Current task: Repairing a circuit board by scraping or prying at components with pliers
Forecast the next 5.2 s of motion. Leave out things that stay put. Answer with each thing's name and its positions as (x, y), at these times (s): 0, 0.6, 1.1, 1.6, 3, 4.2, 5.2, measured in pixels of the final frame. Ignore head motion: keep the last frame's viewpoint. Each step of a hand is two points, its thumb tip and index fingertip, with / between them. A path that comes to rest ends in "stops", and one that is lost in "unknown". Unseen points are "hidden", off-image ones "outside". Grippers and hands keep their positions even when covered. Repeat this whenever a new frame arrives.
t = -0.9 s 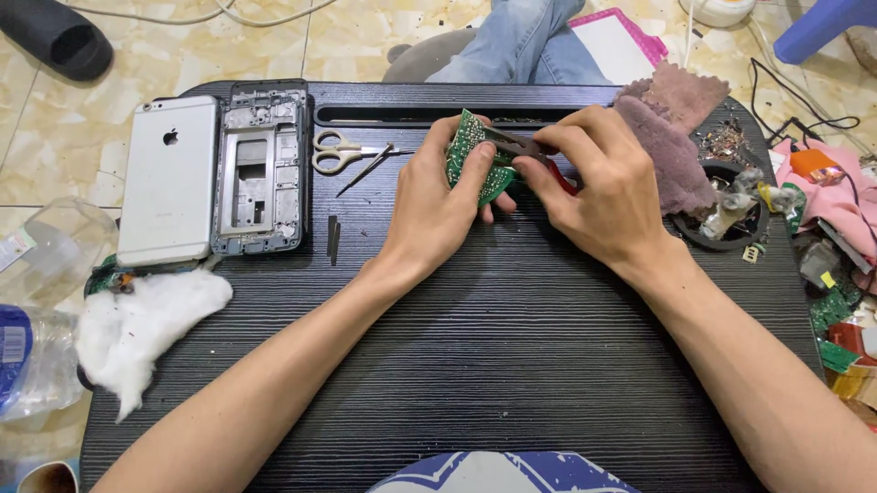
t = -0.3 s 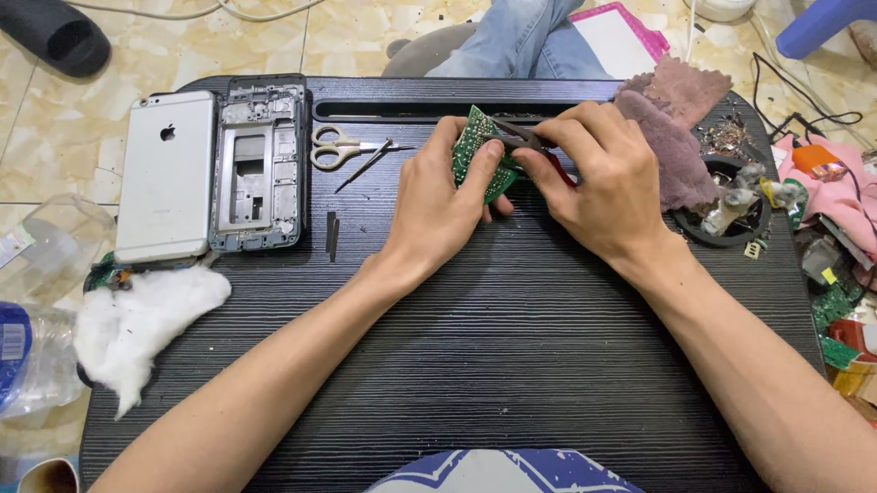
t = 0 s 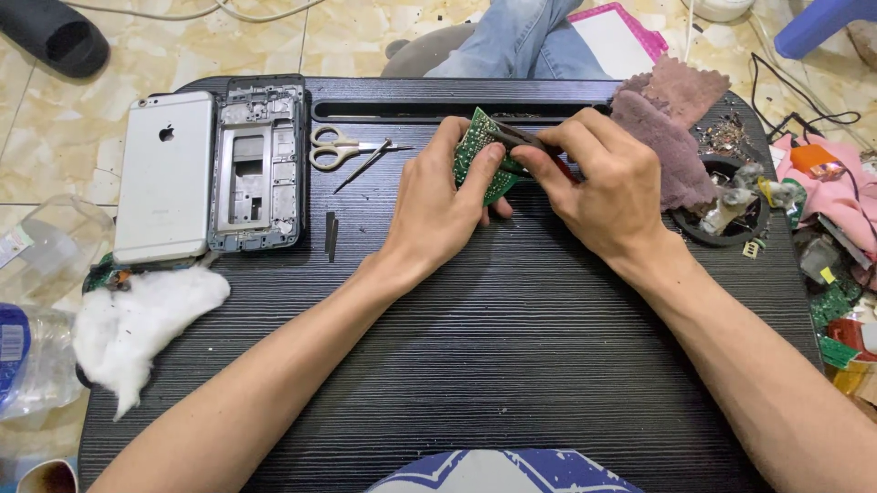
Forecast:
right hand: (518, 147)/(540, 143) (513, 150)/(540, 134) (511, 157)/(539, 147) (521, 155)/(536, 134) (518, 146)/(537, 134) (512, 152)/(532, 137) (521, 140)/(539, 115)

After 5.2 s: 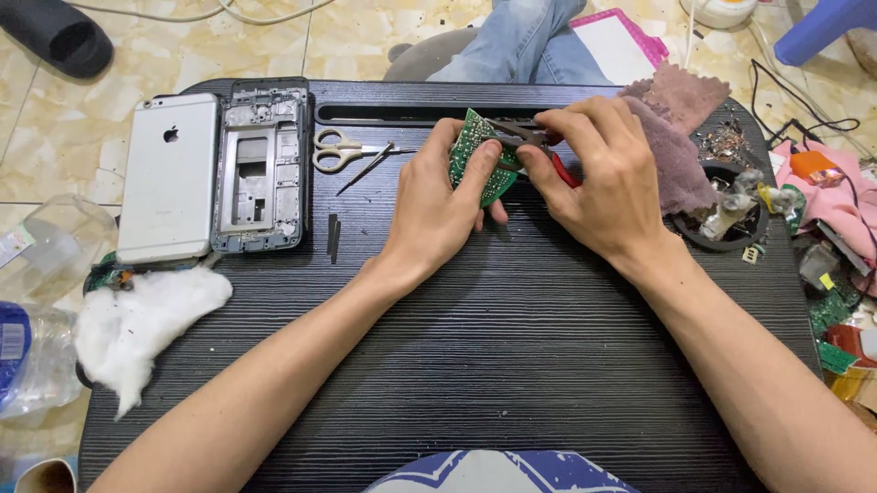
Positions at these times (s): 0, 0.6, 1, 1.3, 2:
right hand: (523, 144)/(541, 119) (527, 143)/(552, 132) (521, 146)/(546, 133) stops

